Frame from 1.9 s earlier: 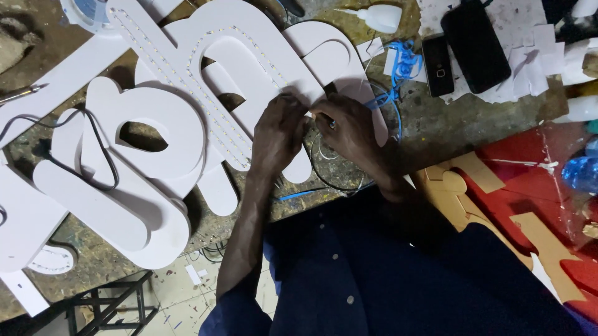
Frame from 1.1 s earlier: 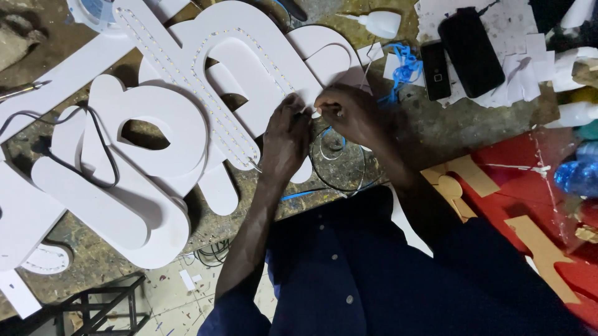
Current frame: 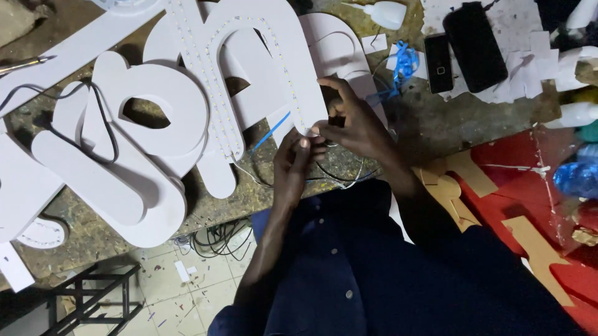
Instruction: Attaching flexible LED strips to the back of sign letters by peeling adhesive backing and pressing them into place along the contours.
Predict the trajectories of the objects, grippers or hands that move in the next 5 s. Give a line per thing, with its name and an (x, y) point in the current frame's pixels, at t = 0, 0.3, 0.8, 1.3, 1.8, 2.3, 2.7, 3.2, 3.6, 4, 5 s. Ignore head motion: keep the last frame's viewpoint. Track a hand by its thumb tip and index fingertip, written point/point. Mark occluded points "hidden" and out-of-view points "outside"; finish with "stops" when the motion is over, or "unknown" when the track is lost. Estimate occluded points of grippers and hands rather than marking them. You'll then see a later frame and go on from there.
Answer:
white sign letter h with LEDs: (213, 42) (233, 6) (298, 15) (283, 21) (281, 22) (287, 14) (287, 23) (283, 24) (285, 14) (287, 4) (286, 1)
flexible LED strip: (313, 136) (322, 133) (302, 130) (293, 133) (291, 131) (296, 134) (296, 130) (300, 126) (287, 122) (276, 115) (275, 114)
tangled blue adhesive backing: (405, 62) (405, 62) (405, 62) (393, 83) (388, 88) stops
left hand: (307, 139)/(306, 125) (319, 122)/(322, 118) (292, 118)/(290, 103) (288, 130)/(288, 121) (286, 130)/(290, 127) (286, 133)/(289, 130) (286, 131)/(290, 130) (292, 134)/(288, 125) (266, 125)/(257, 105) (252, 126)/(256, 111) (263, 120)/(267, 118)
right hand: (318, 130)/(319, 83) (329, 130)/(330, 91) (307, 136)/(303, 130) (302, 140)/(296, 141) (299, 132)/(296, 129) (301, 145)/(303, 137) (307, 132)/(300, 127) (305, 131)/(301, 121) (297, 124)/(296, 121) (285, 115)/(288, 110) (285, 111)/(290, 105)

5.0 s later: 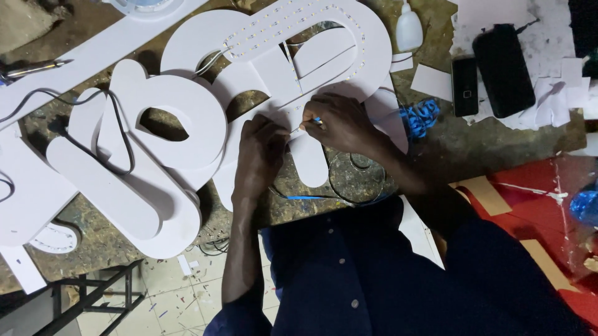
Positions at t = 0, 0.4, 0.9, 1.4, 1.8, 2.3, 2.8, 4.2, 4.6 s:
white sign letter h with LEDs: (318, 16) (313, 17) (331, 28) (318, 39) (326, 38) (355, 47) (358, 42) (330, 23) (334, 24)
flexible LED strip: (297, 131) (297, 131) (322, 126) (304, 129) (309, 127) (311, 127) (317, 119) (331, 113) (330, 115)
tangled blue adhesive backing: (420, 117) (420, 117) (468, 93) (443, 91) stops
left hand: (285, 136)/(289, 134) (291, 138)/(273, 114) (271, 143)/(267, 113) (279, 150)/(281, 137) (281, 147)/(280, 138) (283, 146)/(281, 139) (304, 151)/(307, 129) (309, 137)/(317, 119) (314, 137)/(322, 118)
right hand: (307, 127)/(314, 122) (308, 128)/(315, 124) (497, 52)/(502, 50) (318, 127)/(323, 128) (328, 123)/(322, 105) (328, 120)/(328, 110) (332, 121)/(327, 112) (347, 111)/(346, 106) (342, 111)/(344, 108)

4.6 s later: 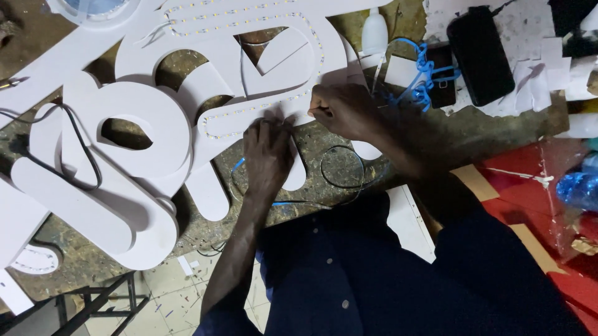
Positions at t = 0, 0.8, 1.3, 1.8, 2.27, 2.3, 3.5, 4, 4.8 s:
white sign letter h with LEDs: (297, 21) (295, 49) (292, 52) (296, 52) (294, 51) (293, 51) (295, 123) (284, 120) (298, 101)
flexible LED strip: (303, 116) (289, 127) (249, 135) (277, 124) (250, 110) (248, 112) (235, 151) (232, 152) (253, 142)
left hand: (289, 138)/(294, 120) (279, 139)/(286, 130) (230, 136)/(218, 124) (269, 140)/(261, 127) (223, 91)/(213, 80) (221, 91)/(211, 80) (222, 134)/(198, 106) (211, 141)/(195, 106) (216, 129)/(175, 94)
right hand: (314, 111)/(315, 108) (302, 122)/(298, 122) (264, 147)/(256, 141) (289, 128)/(283, 124) (265, 128)/(260, 122) (263, 130)/(258, 124) (242, 163)/(228, 146) (261, 160)/(238, 152) (285, 154)/(276, 145)

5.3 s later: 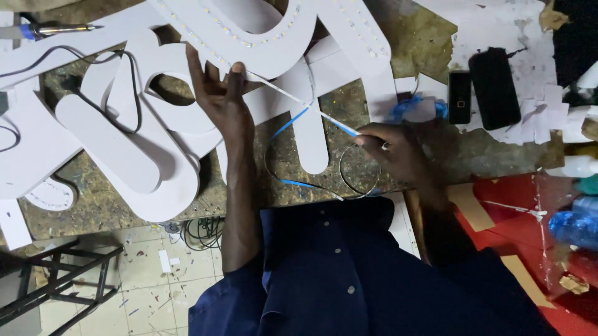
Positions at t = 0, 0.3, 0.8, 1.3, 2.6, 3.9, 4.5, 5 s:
white sign letter h with LEDs: (304, 14) (306, 22) (329, 51) (337, 58) (337, 58) (339, 66) (347, 75) (339, 75)
flexible LED strip: (280, 91) (281, 86) (293, 104) (292, 106) (291, 107) (293, 110) (298, 111) (295, 115)
small white glue bottle: (422, 110) (428, 128) stops
left hand: (239, 67)/(187, 46) (236, 74)/(189, 48) (266, 83)/(229, 59) (272, 87)/(239, 63) (273, 89)/(238, 62) (276, 88)/(247, 61) (286, 93)/(271, 66) (283, 130)/(286, 112)
right hand: (358, 140)/(355, 143) (420, 99)/(417, 100) (311, 121)/(304, 110) (302, 118)/(298, 108) (302, 118)/(299, 109) (305, 119)/(299, 114) (304, 111)/(298, 111) (302, 116)/(297, 118)

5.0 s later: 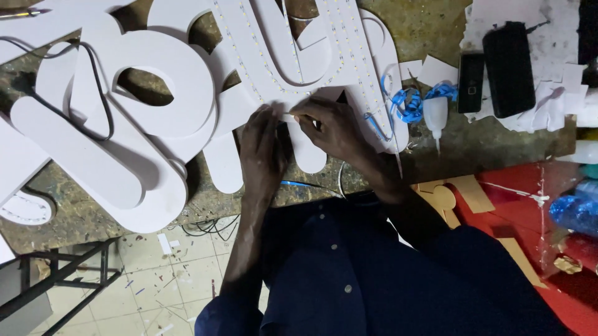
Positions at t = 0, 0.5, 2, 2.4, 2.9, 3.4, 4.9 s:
flexible LED strip: (289, 114) (297, 114) (333, 98) (333, 102) (335, 104) (335, 99) (350, 82)
left hand: (276, 132)/(278, 112) (285, 138)/(283, 111) (302, 142)/(309, 113) (302, 139)/(315, 110) (309, 137)/(322, 106) (322, 135)/(327, 110) (343, 86)/(339, 90)
right hand: (297, 114)/(291, 116) (313, 116)/(307, 112) (339, 91)/(336, 88) (338, 92)/(336, 87) (344, 93)/(337, 93) (337, 90)/(334, 91) (346, 83)/(344, 76)

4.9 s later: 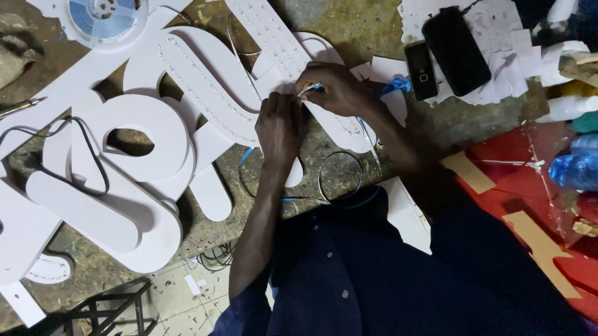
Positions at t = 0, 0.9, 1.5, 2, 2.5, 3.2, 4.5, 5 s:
white sign letter h with LEDs: (285, 75) (281, 77) (277, 76) (274, 73) (276, 72) (277, 79) stops
flexible LED strip: (303, 95) (308, 118) (302, 105) (301, 88) (302, 83) (293, 72) (293, 96) (290, 105)
tangled blue adhesive backing: (396, 86) (407, 65) (397, 73) (397, 73) (397, 73) (397, 73) (373, 82) (368, 83)
left hand: (295, 100)/(294, 104) (289, 104)/(288, 105) (287, 107)/(288, 104) (286, 111)/(293, 95) (291, 112)/(295, 91) (303, 53)/(303, 53) (281, 115)/(283, 104) (279, 118)/(284, 114)
right hand: (301, 97)/(296, 91) (464, 24)/outside (316, 75)/(315, 78) (306, 55)/(329, 70) (304, 59)/(309, 56) (287, 82)/(289, 68) (294, 76)/(297, 65) (295, 73)/(296, 65)

